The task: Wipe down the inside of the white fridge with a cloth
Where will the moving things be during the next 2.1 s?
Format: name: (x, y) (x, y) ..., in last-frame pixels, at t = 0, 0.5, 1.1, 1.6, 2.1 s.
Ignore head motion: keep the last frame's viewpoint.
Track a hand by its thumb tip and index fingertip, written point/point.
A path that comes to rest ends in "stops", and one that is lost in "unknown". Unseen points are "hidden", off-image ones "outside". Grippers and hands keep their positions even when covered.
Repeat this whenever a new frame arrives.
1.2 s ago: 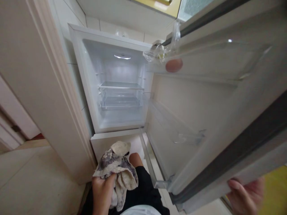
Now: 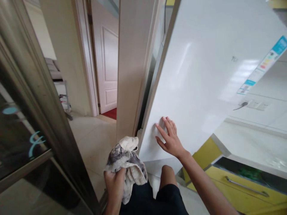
white upper fridge door: (204, 81) (199, 91) (196, 93) stops
stained white and grey cloth: (127, 164) (136, 155) (141, 147) (160, 138) (194, 142)
left hand: (126, 162)/(123, 156) (135, 153)/(132, 147) (141, 144)/(138, 140) (163, 138)/(157, 132) (204, 153)/(197, 140)
right hand: (159, 136)/(157, 125) (157, 120)/(152, 111) (157, 124)/(153, 116) (165, 160)/(164, 142) (189, 149)/(194, 138)

